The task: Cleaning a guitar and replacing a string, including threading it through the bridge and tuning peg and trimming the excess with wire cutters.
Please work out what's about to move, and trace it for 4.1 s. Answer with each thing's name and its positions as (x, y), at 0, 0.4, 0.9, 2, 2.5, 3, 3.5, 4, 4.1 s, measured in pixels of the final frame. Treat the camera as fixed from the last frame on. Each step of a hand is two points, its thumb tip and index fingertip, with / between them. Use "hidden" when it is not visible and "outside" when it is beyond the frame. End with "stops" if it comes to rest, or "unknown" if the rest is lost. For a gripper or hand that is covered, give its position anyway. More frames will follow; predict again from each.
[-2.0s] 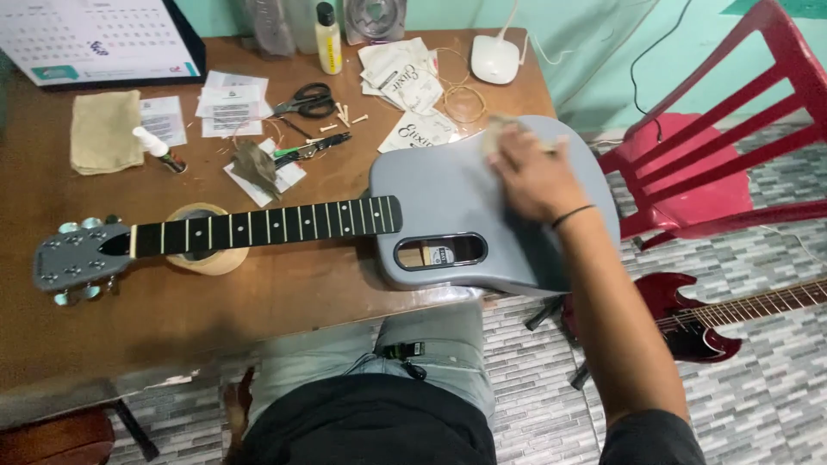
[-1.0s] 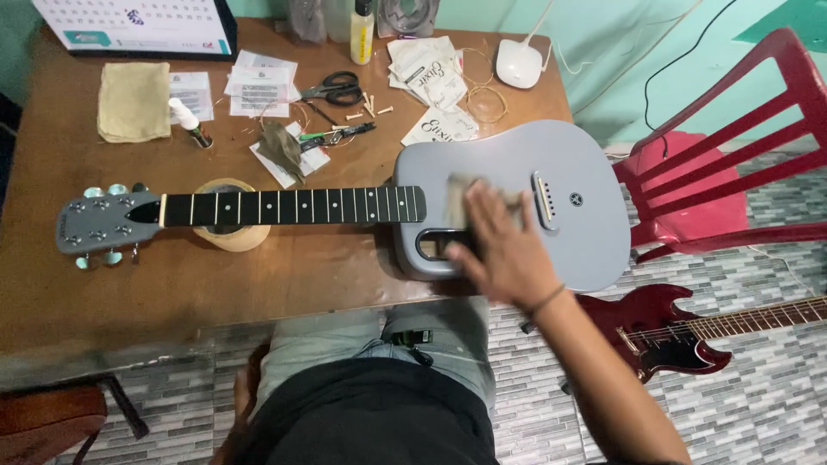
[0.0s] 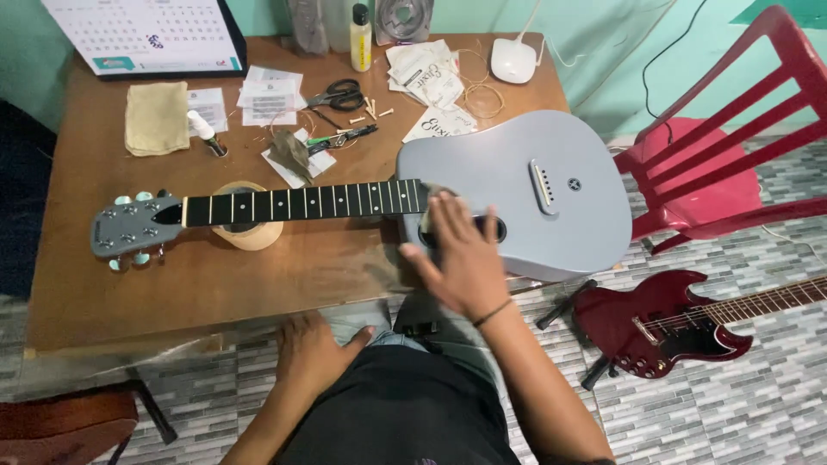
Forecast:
small grey-beige wiping cloth: (439, 207) (561, 247) (525, 239) (413, 240) (580, 257) (549, 131) (586, 183) (548, 143) (539, 148)
left hand: (372, 333)/(314, 324) (367, 332)/(308, 303) (365, 327)/(303, 306) (354, 321)/(307, 318) (362, 331)/(310, 317) (361, 326)/(305, 307) (364, 328)/(308, 308) (366, 330)/(313, 320) (366, 329)/(311, 317)
right hand: (413, 249)/(440, 199) (530, 270)/(561, 241) (476, 291)/(502, 240) (380, 305)/(395, 243) (547, 274)/(578, 234) (520, 134)/(554, 109) (548, 216)/(562, 172) (535, 159)/(533, 134) (528, 170)/(525, 143)

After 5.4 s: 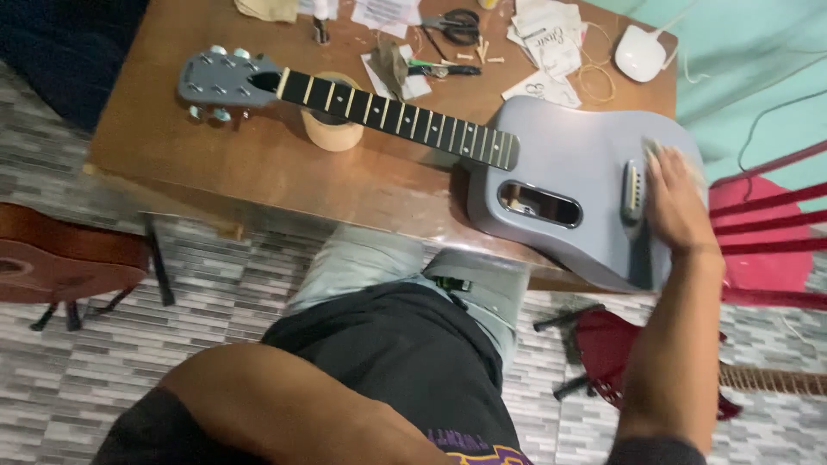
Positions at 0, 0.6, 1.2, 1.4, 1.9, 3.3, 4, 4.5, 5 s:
small grey-beige wiping cloth: (672, 163) (611, 126) (502, 157) (507, 147) (534, 136) (492, 138) (479, 143) (481, 146) (478, 139)
left hand: outside/(474, 434) (376, 301)/(371, 264) (371, 302)/(370, 262) (371, 303)/(369, 261) (369, 301)/(372, 258) (468, 165)/(477, 140) (465, 187)/(472, 143) (454, 204)/(473, 149) (456, 181)/(474, 139)
right hand: (650, 183)/(647, 157) (572, 141)/(573, 113) (469, 183)/(475, 143) (509, 162)/(505, 126) (542, 145)/(544, 116) (486, 184)/(492, 135) (452, 219)/(474, 149) (457, 215)/(476, 149) (443, 232)/(475, 147)

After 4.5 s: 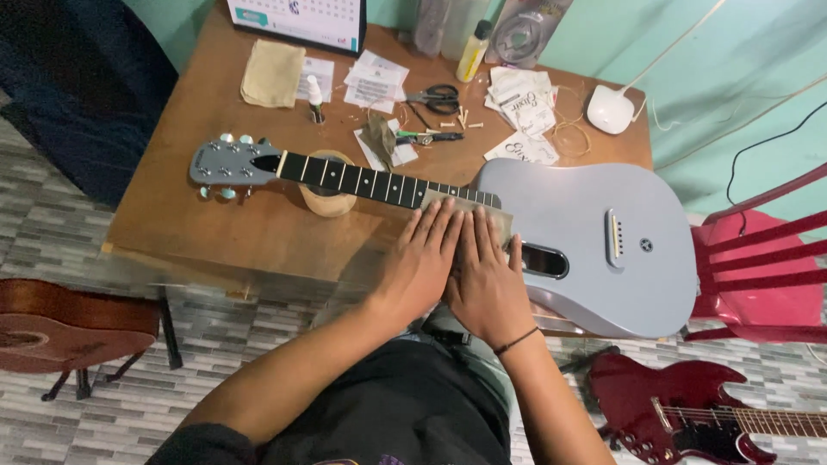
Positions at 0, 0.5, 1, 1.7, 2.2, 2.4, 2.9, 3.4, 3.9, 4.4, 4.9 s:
small grey-beige wiping cloth: (467, 212) (464, 206) (461, 204) (459, 198) (454, 200) (454, 195) (447, 195) (435, 195) (420, 190) stops
left hand: (447, 265)/(460, 214) (446, 245)/(460, 207) (449, 246)/(460, 198) (447, 257)/(469, 199) (436, 263)/(451, 206) (434, 253)/(451, 198) (424, 259)/(444, 201) (410, 266)/(429, 203) (398, 247)/(413, 193) (405, 234)/(416, 177) (398, 237)/(409, 184)
right hand: (449, 278)/(462, 215) (438, 294)/(461, 213) (440, 283)/(461, 204) (435, 284)/(460, 209) (435, 292)/(456, 215) (435, 281)/(459, 204) (428, 290)/(448, 207) (412, 291)/(431, 210) (398, 280)/(417, 199) (400, 263)/(419, 188) (389, 271)/(415, 191)

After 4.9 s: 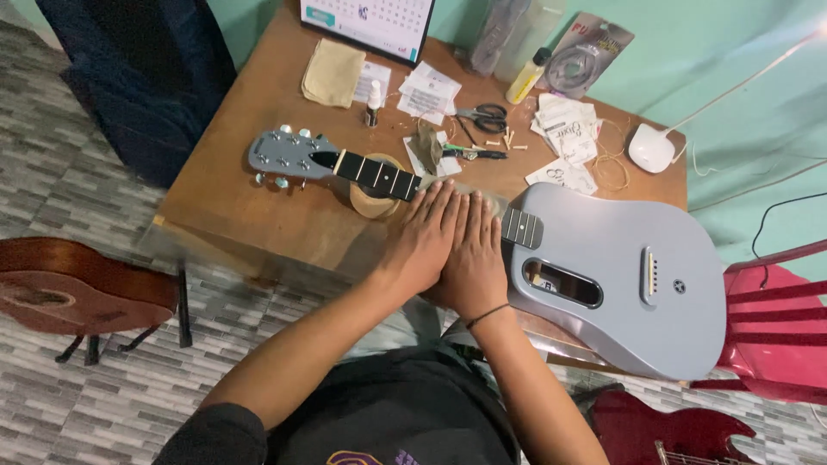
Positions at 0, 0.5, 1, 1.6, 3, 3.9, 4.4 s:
small grey-beige wiping cloth: (461, 198) (452, 190) (447, 188) (432, 189) (385, 169) (369, 162) (456, 193)
left hand: (438, 242)/(459, 192) (427, 249)/(447, 196) (429, 245)/(449, 192) (409, 242)/(428, 189) (359, 222)/(374, 163) (339, 212)/(356, 146) (439, 230)/(460, 181)
right hand: (423, 274)/(462, 199) (419, 277)/(449, 201) (419, 275)/(446, 199) (406, 274)/(428, 199) (355, 243)/(377, 171) (349, 220)/(361, 152) (445, 239)/(462, 187)

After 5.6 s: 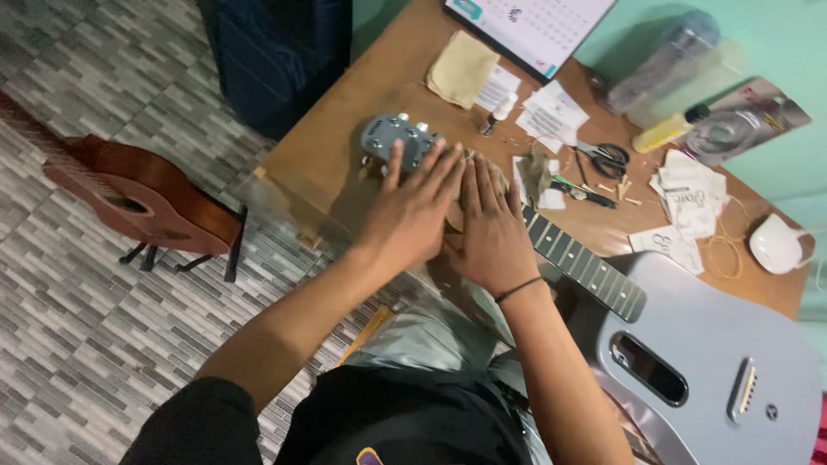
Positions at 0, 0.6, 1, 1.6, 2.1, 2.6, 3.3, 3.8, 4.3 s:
small grey-beige wiping cloth: (470, 168) (428, 164) (395, 140) (361, 121) (370, 118) (385, 127) (388, 127) (396, 128) (419, 126)
left hand: (438, 207)/(462, 162) (351, 164)/(341, 117) (350, 162)/(337, 119) (350, 161)/(329, 115) (347, 162)/(328, 113) stops
right hand: (441, 244)/(469, 164) (429, 202)/(421, 159) (397, 149)/(386, 137) (371, 139)/(368, 133) (371, 134)/(376, 132) (391, 143)/(394, 143) (402, 141)/(404, 139) (400, 152)/(406, 151) (416, 127)/(430, 132)

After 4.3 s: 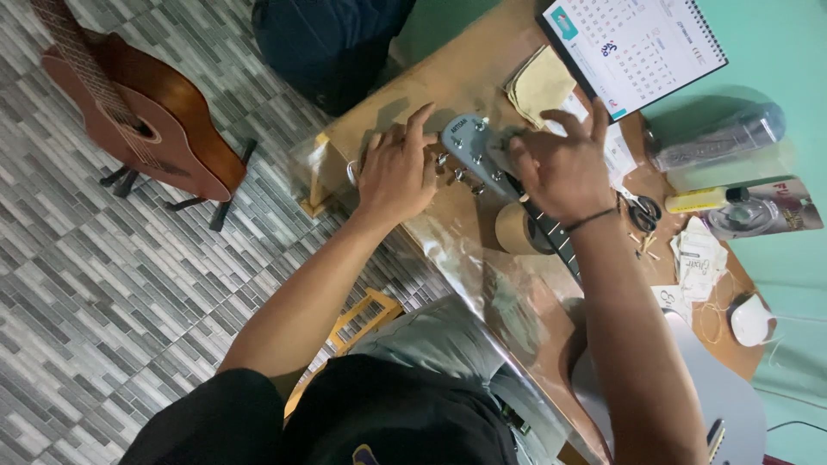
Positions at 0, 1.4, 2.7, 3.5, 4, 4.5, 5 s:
small grey-beige wiping cloth: (512, 145) (519, 171) (638, 272) (534, 92) stops
grey-blue acoustic guitar: (689, 362) (689, 362) (689, 362) (689, 362) (677, 376) (684, 397) (667, 388)
left hand: (425, 159)/(433, 102) (426, 161)/(438, 106) (430, 160)/(440, 118) (351, 147)/(339, 133) (526, 243)/(518, 165) (546, 270)/(574, 236) (532, 266)/(574, 224)
right hand: (512, 145)/(517, 152) (533, 179)/(528, 170) (688, 290)/(694, 275) (603, 154)/(603, 108) (617, 360)/(657, 304) (627, 354)/(671, 313) (679, 257)/(684, 253)

